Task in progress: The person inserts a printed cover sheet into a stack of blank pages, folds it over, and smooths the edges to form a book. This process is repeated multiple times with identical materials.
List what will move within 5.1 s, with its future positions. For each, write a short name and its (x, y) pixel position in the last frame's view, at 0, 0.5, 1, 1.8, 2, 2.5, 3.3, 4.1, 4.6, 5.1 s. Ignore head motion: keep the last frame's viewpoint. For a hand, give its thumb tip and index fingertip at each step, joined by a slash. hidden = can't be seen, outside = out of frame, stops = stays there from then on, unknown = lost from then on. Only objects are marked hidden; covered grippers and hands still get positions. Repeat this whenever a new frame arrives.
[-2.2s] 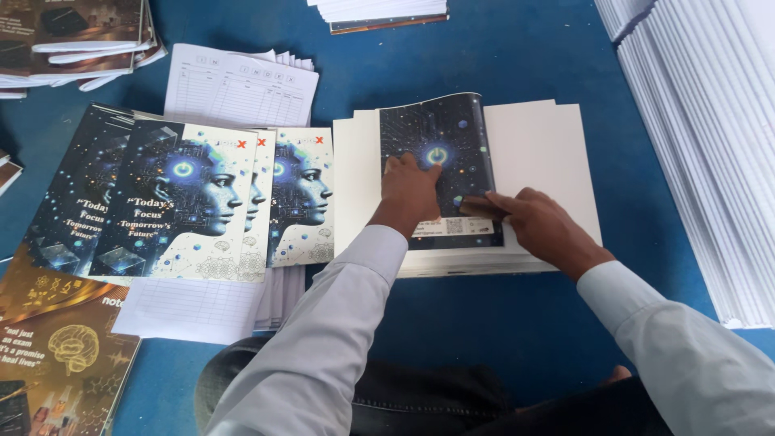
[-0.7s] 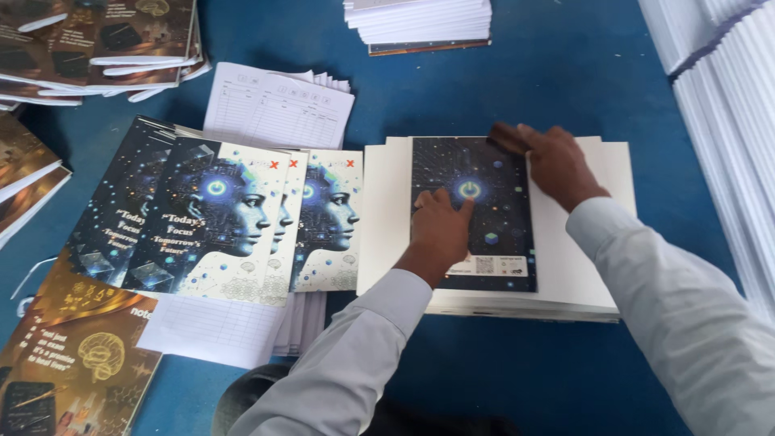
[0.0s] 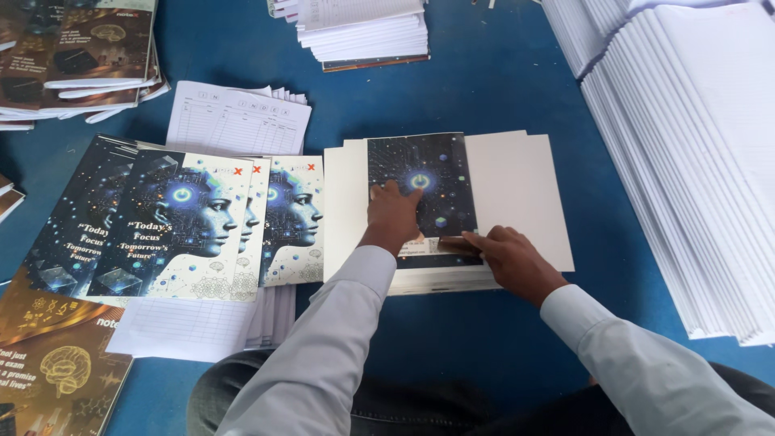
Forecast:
brown wooden creasing block: (465, 246) (473, 310) (481, 324) stops
printed robot-face cover sheet: (423, 200) (423, 200) (424, 199) (400, 142) (326, 153) (181, 209) (240, 216) (273, 201) stops
printed robot-face cover sheet: (503, 203) (503, 203) (503, 203) (503, 203) (503, 203) (503, 203) (448, 209) (459, 192) (466, 194) (443, 187)
left hand: (418, 238)/(419, 191) (417, 236)/(415, 193) (418, 235)/(412, 207) (375, 205)/(376, 186) (287, 191)/(279, 178) (132, 250)/(115, 248) (189, 230)/(155, 211) (343, 215)/(329, 208) (365, 227)/(355, 213) (372, 227)/(361, 209)
right hand: (485, 252)/(466, 234) (486, 299)/(485, 289) (479, 247)/(484, 237) (479, 233)/(474, 236) (481, 234)/(476, 238) (512, 227)/(514, 224) (531, 237)/(567, 241) (579, 202)/(581, 195) (589, 168)/(570, 180) (462, 214)/(460, 187)

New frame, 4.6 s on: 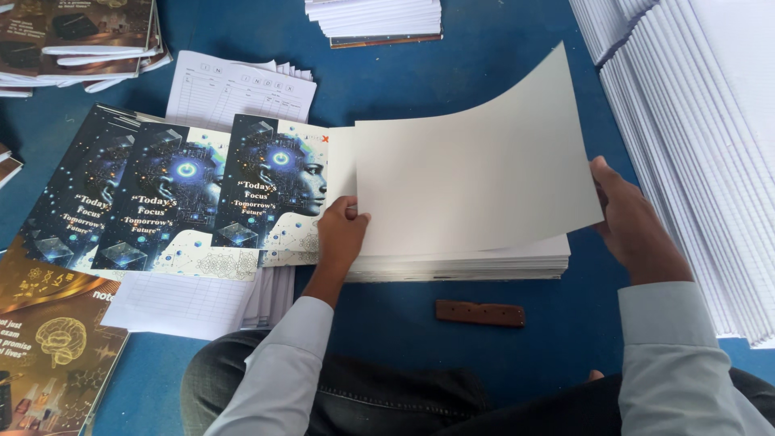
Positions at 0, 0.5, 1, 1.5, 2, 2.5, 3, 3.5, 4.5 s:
printed robot-face cover sheet: (475, 179) (444, 171) (394, 167) (383, 166) (383, 174) (380, 178) (382, 179) (389, 181) (396, 185)
left hand: (367, 214)/(358, 199) (374, 214)/(364, 196) (388, 207)/(376, 215) (382, 208)/(360, 193) (378, 210)/(364, 202) (377, 213)/(366, 205) (375, 212)/(368, 208) (377, 214)/(372, 186) (409, 218)/(418, 169)
right hand: (599, 160)/(578, 172) (467, 203)/(466, 175) (412, 206)/(413, 186) (428, 182)/(451, 137) (423, 190)/(444, 148) (423, 192)/(444, 151) (422, 194)/(443, 154) (424, 195)/(443, 157) (452, 313)/(485, 310)

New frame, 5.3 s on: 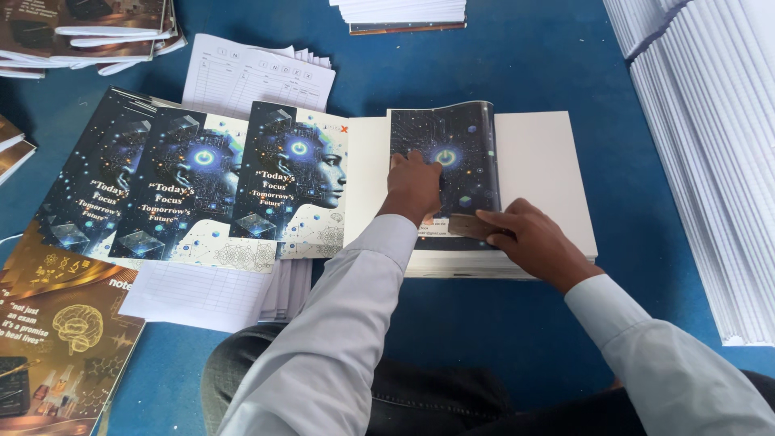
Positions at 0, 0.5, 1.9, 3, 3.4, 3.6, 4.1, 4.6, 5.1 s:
brown wooden creasing block: (477, 226) (489, 186) (487, 180) (499, 281) (509, 285) stops
printed robot-face cover sheet: (444, 176) (445, 173) (449, 174) (450, 177) (456, 176) (461, 167) (397, 115) (236, 161) (201, 173)
printed robot-face cover sheet: (533, 179) (533, 179) (533, 179) (533, 179) (533, 179) (533, 179) (533, 179) (463, 186) (464, 186)
left hand: (427, 209)/(433, 172) (426, 214)/(432, 172) (429, 200)/(435, 169) (427, 202)/(437, 165) (450, 204)/(442, 190) (512, 201)/(457, 179) (384, 141)/(372, 125) (164, 181)/(172, 164) (175, 217)/(135, 196)
right hand: (488, 237)/(481, 212) (500, 196)/(494, 175) (497, 192)/(491, 172) (510, 266)/(508, 257) (497, 228)/(500, 217) (495, 223)/(487, 223) (511, 210)/(509, 194) (541, 222)/(596, 214) (540, 225)/(586, 210)

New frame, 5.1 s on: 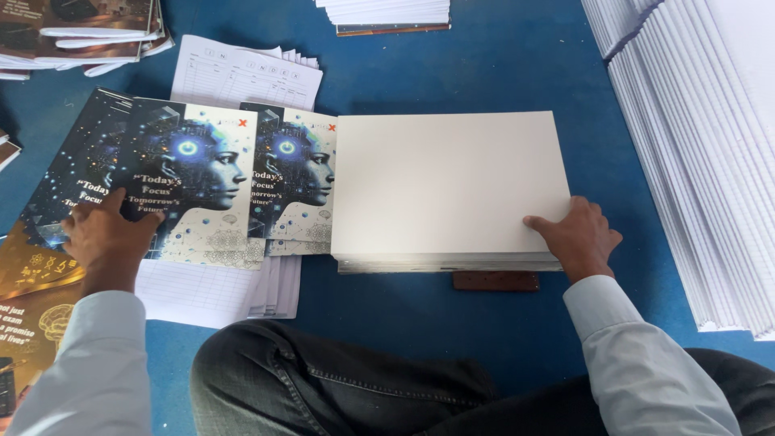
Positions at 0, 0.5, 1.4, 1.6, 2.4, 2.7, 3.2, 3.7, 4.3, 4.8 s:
printed robot-face cover sheet: (451, 183) (456, 178) (471, 167) (468, 164) (414, 150) (416, 157) (413, 158) (413, 160) (417, 162) (428, 166)
left hand: (163, 218)/(123, 198) (306, 182)/(290, 167) (382, 197)/(377, 186) (388, 199)/(381, 186) (394, 190)/(386, 203) (395, 195)/(379, 188) (391, 197)/(381, 187) (390, 196)/(383, 187) (405, 194)/(408, 178) (426, 214)/(419, 187)
right hand: (525, 220)/(568, 205) (574, 186)/(587, 174) (571, 154)/(554, 143) (498, 182)/(491, 158) (444, 168)/(454, 132) (442, 173)/(456, 131) (442, 176)/(456, 136) (441, 179)/(455, 139) (438, 177)/(453, 140) (481, 230)/(500, 240)

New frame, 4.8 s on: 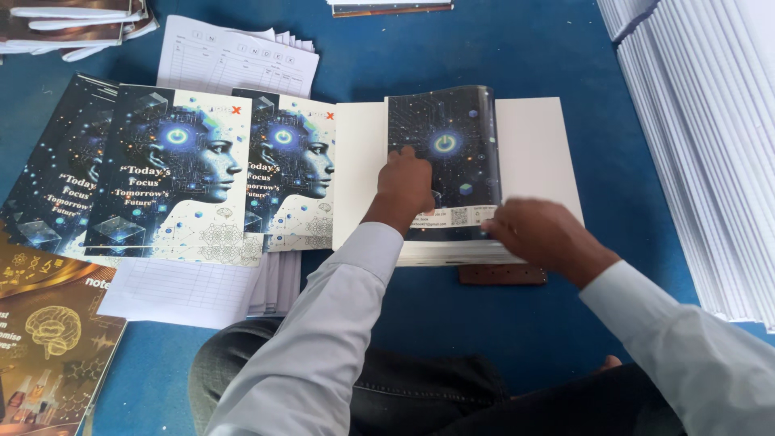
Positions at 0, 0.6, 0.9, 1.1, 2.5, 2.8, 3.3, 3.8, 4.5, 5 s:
brown wooden creasing block: (503, 275) (491, 279) (486, 285) (478, 273) (482, 101) (485, 97) (482, 184) (487, 249) (495, 286) (495, 286)
printed robot-face cover sheet: (443, 163) (443, 167) (441, 167) (443, 166) (442, 175) (443, 174) (442, 169) (440, 168) (446, 165) (457, 140)
left hand: (428, 210)/(420, 182) (427, 210)/(438, 152) (425, 213)/(436, 156) (428, 212)/(438, 154) (425, 195)/(433, 154) (425, 198)/(433, 154) (428, 200)/(434, 153) (424, 206)/(431, 152) (434, 196)/(434, 178) (507, 186)/(477, 144)
right hand: (487, 227)/(505, 237) (502, 280)/(501, 272) (495, 283)/(490, 277) (496, 280)/(485, 268) (498, 109)/(491, 87) (498, 108)/(493, 82) (499, 191)/(483, 173) (510, 254)/(486, 239) (498, 211)/(500, 196) (540, 183)/(491, 172)

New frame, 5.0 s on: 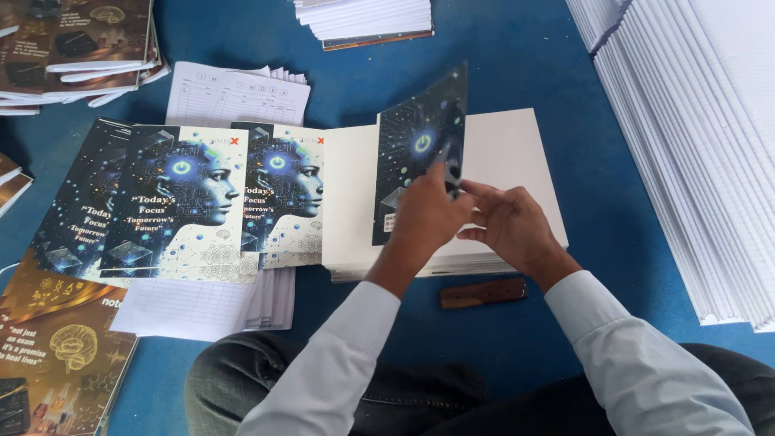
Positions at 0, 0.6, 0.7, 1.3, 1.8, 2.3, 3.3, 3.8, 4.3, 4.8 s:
printed robot-face cover sheet: (423, 155) (298, 163) (268, 169) (180, 202) (192, 198) (267, 199) stops
printed robot-face cover sheet: (499, 163) (499, 163) (499, 163) (431, 188) (425, 184) (437, 177) (420, 164) (399, 168) (397, 172) (395, 173)
left hand: (468, 195)/(441, 158) (245, 195)/(237, 166) (217, 206)/(207, 178) (125, 245)/(130, 236) (234, 219)/(215, 204) (317, 201)/(316, 191) (366, 211)/(360, 198) (378, 203)/(371, 213) (375, 205)/(356, 194) (373, 210)/(363, 201)
right hand: (499, 191)/(456, 183) (488, 197)/(492, 195) (494, 205)/(512, 192) (508, 220)/(547, 212) (542, 189)/(556, 184) (564, 180)/(571, 171) (441, 202)/(438, 179) (399, 203)/(398, 185) (421, 179)/(440, 133) (418, 184)/(436, 141)

